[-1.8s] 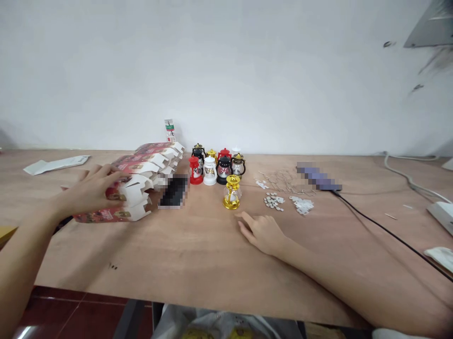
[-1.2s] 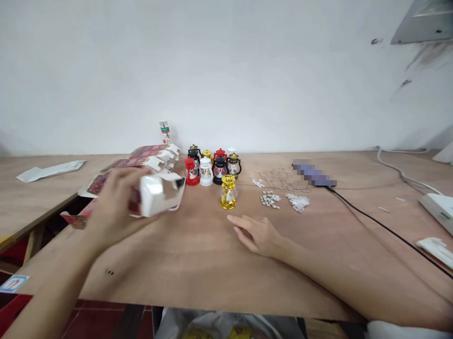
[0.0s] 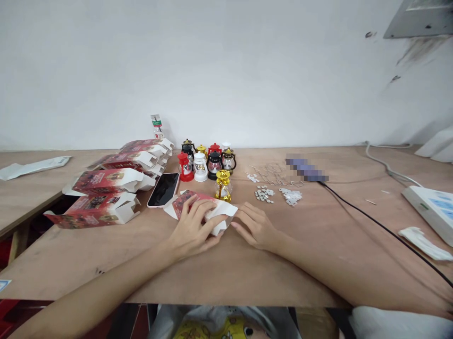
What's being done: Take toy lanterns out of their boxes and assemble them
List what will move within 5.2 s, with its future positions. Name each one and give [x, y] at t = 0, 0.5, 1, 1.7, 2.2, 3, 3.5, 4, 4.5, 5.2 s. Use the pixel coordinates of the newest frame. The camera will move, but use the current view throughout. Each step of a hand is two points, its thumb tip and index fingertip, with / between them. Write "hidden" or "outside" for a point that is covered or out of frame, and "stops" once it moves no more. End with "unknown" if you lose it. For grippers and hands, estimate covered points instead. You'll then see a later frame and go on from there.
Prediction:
red printed cardboard box: [202, 209] [197, 208] [198, 205] [202, 204] [205, 207] [201, 209] [200, 208] [214, 206] [203, 200] [206, 206]
shiny gold toy lantern: [224, 186] [224, 186] [224, 186] [224, 186] [224, 186] [224, 186] [224, 186] [224, 186] [224, 186] [240, 161]
left hand: [219, 229]/[224, 218] [214, 231]/[219, 234] [211, 225]/[220, 228] [213, 222]/[217, 223] [219, 224]/[219, 213] [212, 230]/[216, 225] [215, 237]/[220, 226] [217, 262]/[222, 240] [203, 211]/[195, 182] [214, 221]/[189, 184]
right hand: [233, 223]/[226, 215] [234, 220]/[224, 218] [232, 218]/[223, 217] [232, 221]/[222, 217] [228, 215]/[229, 228] [221, 234]/[223, 230] [218, 232]/[226, 224] [220, 251]/[218, 224] [234, 199]/[232, 177] [237, 162]/[244, 147]

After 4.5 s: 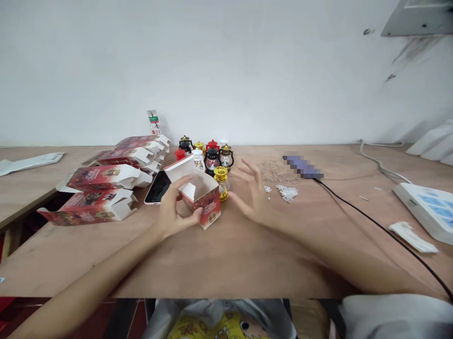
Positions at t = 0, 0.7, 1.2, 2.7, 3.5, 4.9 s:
red printed cardboard box: [200, 196] [201, 203] [206, 210] [204, 202] [202, 203] [199, 135]
shiny gold toy lantern: [222, 184] [234, 158] [192, 185] [205, 195] hidden hidden
left hand: [200, 207]/[192, 178] [212, 217]/[186, 180] [213, 213]/[193, 182] [210, 215]/[205, 180] [210, 212]/[192, 177] [218, 230]/[219, 203]
right hand: [231, 195]/[229, 174] [234, 158]/[241, 144] [203, 160]/[195, 160] [216, 178]/[215, 155] [208, 204]/[191, 196] [213, 99]/[208, 83]

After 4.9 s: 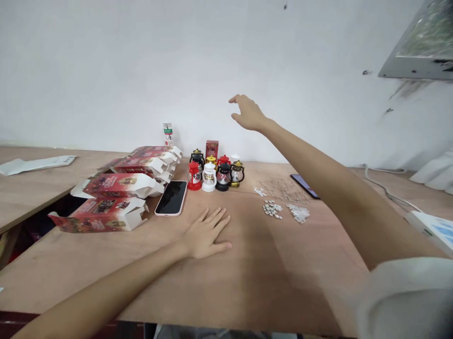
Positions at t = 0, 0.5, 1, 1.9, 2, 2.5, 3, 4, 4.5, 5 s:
bronze toy lantern: [237, 173] [239, 173] [255, 184] [218, 206] [220, 205] [234, 201] [235, 205] [245, 218] [246, 218] [244, 212]
left hand: [232, 248]/[231, 218] [232, 247]/[231, 217] [232, 250]/[231, 212] [227, 219]/[212, 197] [228, 217]/[211, 195] [238, 212]/[226, 195] [238, 215]/[228, 197] [246, 230]/[243, 207] [246, 229]/[241, 207] [244, 224]/[237, 204]
right hand: [231, 117]/[227, 103] [239, 172]/[231, 163] [254, 199]/[260, 197] [270, 210]/[266, 205] [268, 210]/[264, 205] [269, 209]/[263, 208] [272, 210]/[267, 209] [258, 222]/[257, 225] [268, 215]/[264, 218] [270, 209]/[266, 208]

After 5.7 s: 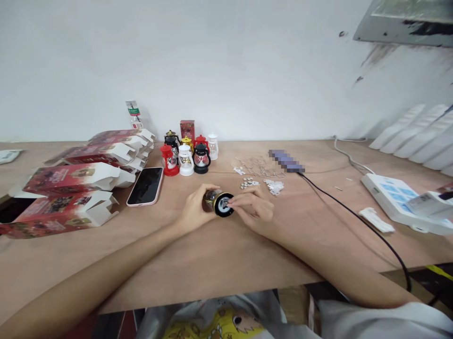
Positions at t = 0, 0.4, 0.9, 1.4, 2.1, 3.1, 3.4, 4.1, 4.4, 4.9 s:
silver button battery: hidden hidden hidden hidden [237, 192] [237, 192] [228, 201] hidden hidden hidden
left hand: [223, 212]/[219, 191] [218, 205]/[213, 188] [218, 206]/[213, 188] [219, 207]/[214, 188] [219, 207]/[214, 189] [219, 207]/[215, 190] [221, 210]/[218, 192] [216, 203]/[211, 188] stops
right hand: [233, 203]/[231, 207] [248, 181]/[248, 182] [243, 187]/[241, 188] [239, 191]/[238, 195] [238, 194]/[237, 190] [240, 194]/[245, 192] [233, 200]/[237, 200] [248, 185]/[246, 173] [260, 185]/[255, 179] [259, 174]/[253, 177]

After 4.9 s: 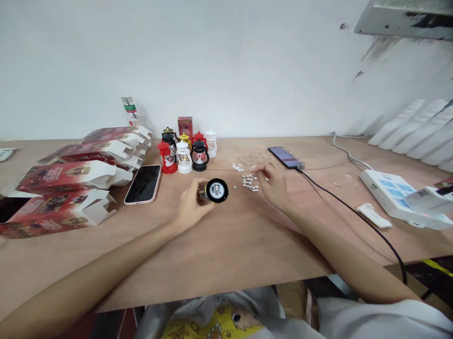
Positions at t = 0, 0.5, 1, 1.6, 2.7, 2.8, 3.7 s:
bronze toy lantern: [212, 191] [215, 197] [218, 202] stops
small white battery cover: [256, 169] [229, 197] [228, 203] stops
left hand: [213, 202]/[209, 185] [220, 206]/[214, 188] [221, 210]/[217, 191] stops
right hand: [257, 171]/[252, 174] [232, 204]/[224, 197] [230, 209]/[231, 216] [231, 211]/[228, 215] [232, 209]/[225, 211] [231, 209]/[225, 210] [227, 209]/[226, 195]

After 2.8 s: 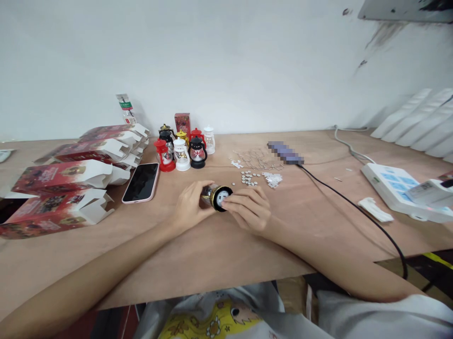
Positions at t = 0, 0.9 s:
right hand: [229, 206]/[222, 208] [224, 207]/[223, 192]

